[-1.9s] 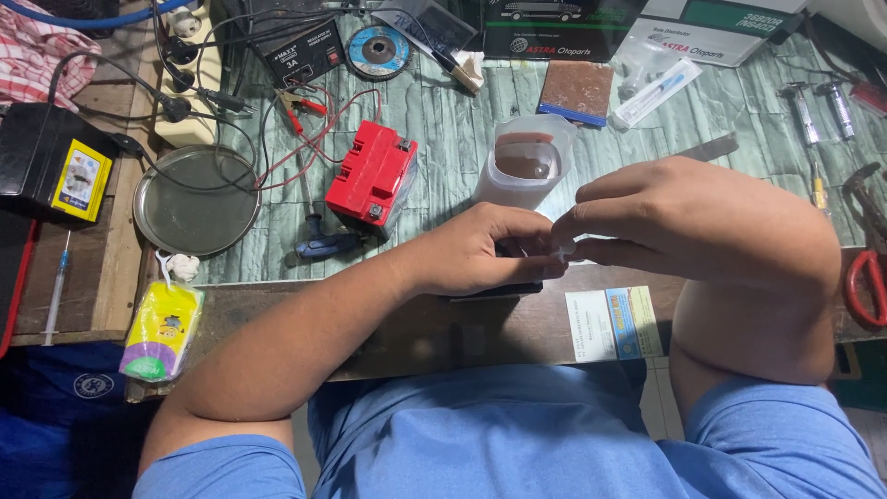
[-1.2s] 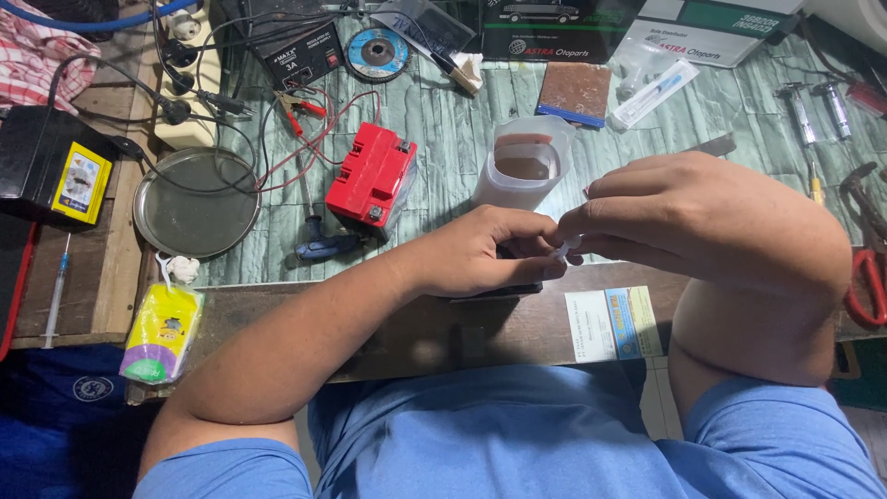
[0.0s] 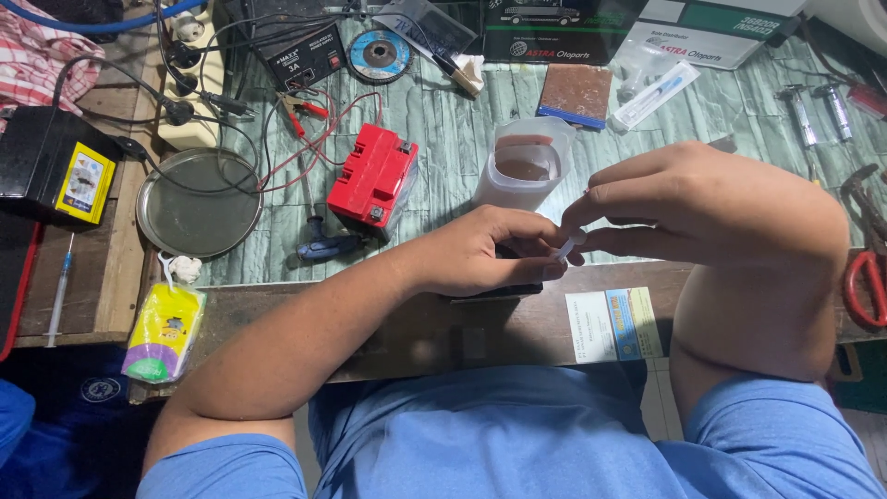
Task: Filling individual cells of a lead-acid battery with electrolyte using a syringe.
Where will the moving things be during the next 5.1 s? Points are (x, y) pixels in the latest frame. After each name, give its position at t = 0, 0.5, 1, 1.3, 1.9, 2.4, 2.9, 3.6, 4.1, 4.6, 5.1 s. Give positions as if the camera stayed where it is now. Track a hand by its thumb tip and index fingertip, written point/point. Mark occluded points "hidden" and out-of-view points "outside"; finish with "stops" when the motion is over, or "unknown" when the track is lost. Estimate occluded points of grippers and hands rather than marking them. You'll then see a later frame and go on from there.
clear syringe with white plunger and blue needle hub: (567, 248) (557, 257) (554, 262) (559, 256) (623, 222) (642, 111) (610, 114) (597, 120) (597, 115) (681, 152) (591, 250)
left hand: (562, 273)/(571, 269) (542, 282)/(550, 272) (508, 221)/(502, 241) (498, 216)/(498, 241) (501, 216)/(493, 239) (510, 230)/(488, 243) (507, 234)/(490, 247) (510, 235)/(493, 249) (508, 235)/(491, 249) (513, 223)/(491, 241) (517, 230)/(497, 246)
right hand: (595, 251)/(567, 233) (581, 255)/(552, 249) (566, 257)/(541, 269) (565, 262)/(532, 277) (666, 208)/(618, 230) (736, 63)/(691, 50) (669, 77)/(661, 50) (632, 83)/(652, 69) (631, 81)/(652, 65) (732, 153)/(730, 111) (621, 263)/(604, 234)

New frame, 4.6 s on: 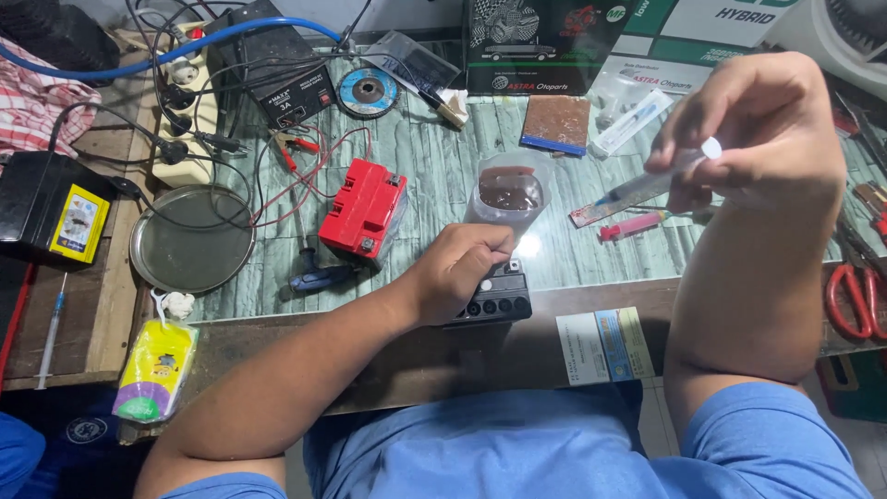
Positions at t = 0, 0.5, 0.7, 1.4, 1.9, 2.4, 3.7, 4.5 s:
clear syringe with white plunger and blue needle hub: (651, 180) (572, 275) (555, 278) (535, 289) (540, 288) (543, 286) stops
left hand: (499, 249)/(479, 268) (503, 256)/(485, 272) (503, 257)/(482, 272) (520, 265)/(505, 275) (540, 288)/(544, 287) (544, 298)/(551, 299) (545, 297)/(552, 300) (542, 292)/(561, 294)
right hand: (697, 180)/(693, 142) (601, 287)/(583, 259) (574, 291)/(564, 265) (549, 299)/(529, 283) (548, 296)/(531, 293) (556, 298)/(532, 295) (580, 280)/(563, 276) (584, 278)/(550, 262)

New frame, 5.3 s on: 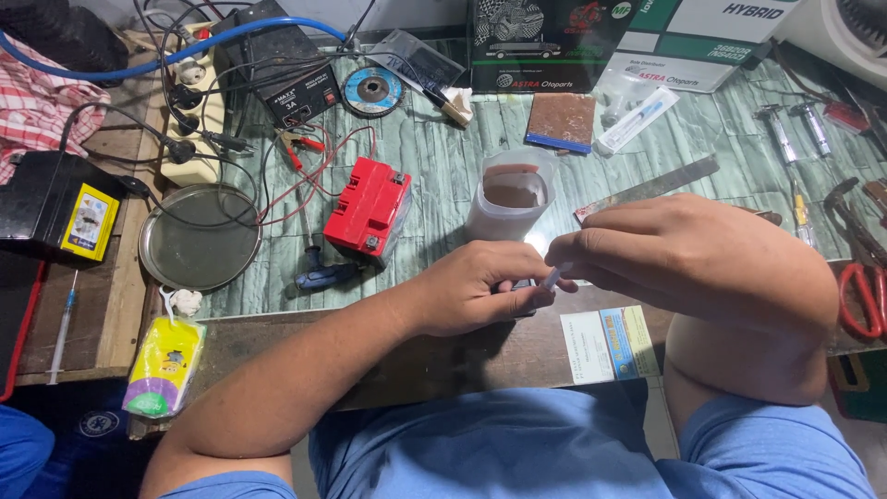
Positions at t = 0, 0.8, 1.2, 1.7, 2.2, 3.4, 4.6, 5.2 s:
left hand: (546, 290)/(572, 293) (546, 299)/(543, 292) (547, 298)/(539, 283) (545, 300)/(535, 282) (543, 300)/(533, 282) (546, 295)/(544, 280) (527, 245)/(544, 251) (528, 247)/(543, 252)
right hand: (585, 273)/(558, 245) (560, 293)/(531, 278) (559, 291)/(525, 266) (555, 284)/(538, 271) (568, 276)/(567, 269) (572, 276)/(563, 266) (588, 283)/(574, 265) (559, 294)/(555, 262)

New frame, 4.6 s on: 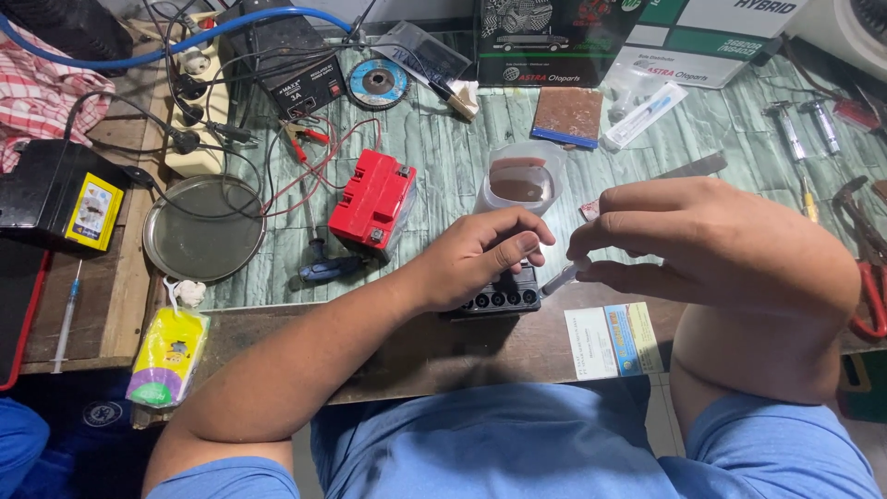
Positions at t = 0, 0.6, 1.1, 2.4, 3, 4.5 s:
left hand: (534, 239)/(550, 245) (534, 241)/(549, 246) (534, 246)/(549, 248) (545, 293)/(543, 282) (547, 303)/(553, 288) (549, 298)/(531, 289)
right hand: (595, 277)/(581, 259) (565, 288)/(561, 256) (553, 286)/(567, 265) (555, 298)/(535, 272) (561, 302)/(556, 285) (575, 295)/(545, 273)

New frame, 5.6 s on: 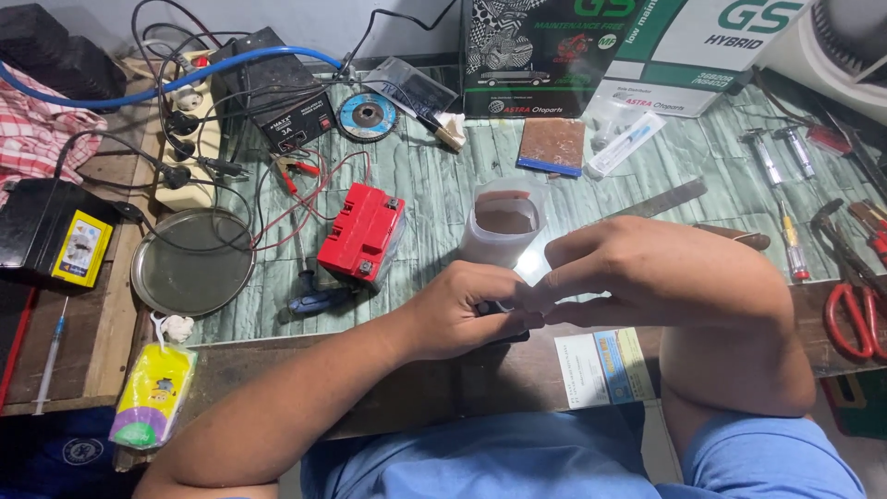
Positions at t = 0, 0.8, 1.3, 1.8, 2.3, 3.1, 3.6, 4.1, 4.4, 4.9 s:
clear syringe with white plunger and blue needle hub: (535, 312) (537, 313) (542, 313) (543, 311) (546, 308) (540, 316) (559, 315) (675, 223) (647, 168) (596, 141)
left hand: (537, 321)/(547, 314) (538, 325)/(545, 315) (539, 327)/(538, 320) (539, 326)/(543, 316) (538, 325)/(538, 314) (513, 302)/(497, 294) (490, 274)/(486, 296) (480, 272)/(478, 297) (487, 276)/(483, 300) (495, 285)/(477, 308)
right hand: (550, 329)/(529, 318) (554, 321)/(533, 311) (548, 323)/(541, 307) (555, 320)/(545, 304) (566, 319)/(553, 288) (550, 344)/(521, 312) (550, 329)/(553, 328) (642, 245)/(642, 227) (656, 183)/(638, 176) (702, 94)/(615, 160)

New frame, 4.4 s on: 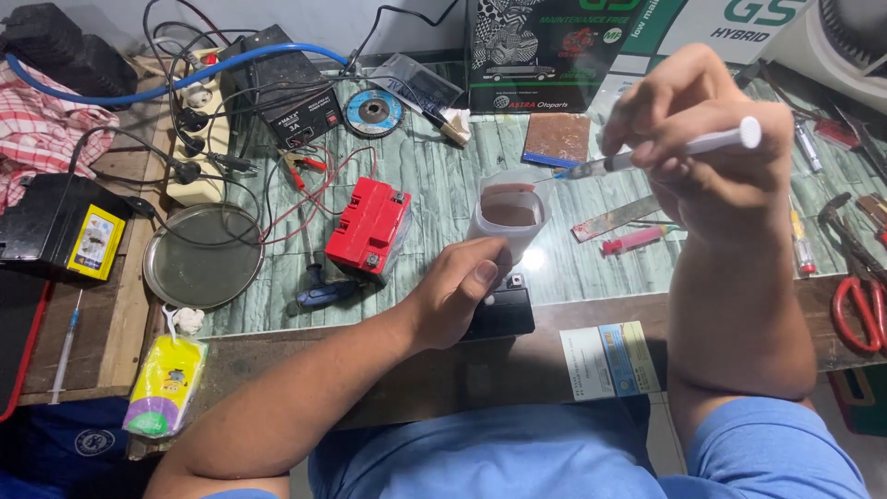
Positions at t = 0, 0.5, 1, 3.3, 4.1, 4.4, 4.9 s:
clear syringe with white plunger and blue needle hub: (651, 154) (602, 128) (604, 142) (643, 170) (634, 188) (652, 174) (619, 167)
right hand: (661, 168)/(643, 162) (706, 79)/(620, 147) (641, 102)/(613, 120) (668, 152)/(659, 112) (653, 157)/(645, 165) (668, 146)/(640, 164) (660, 153)/(627, 158)

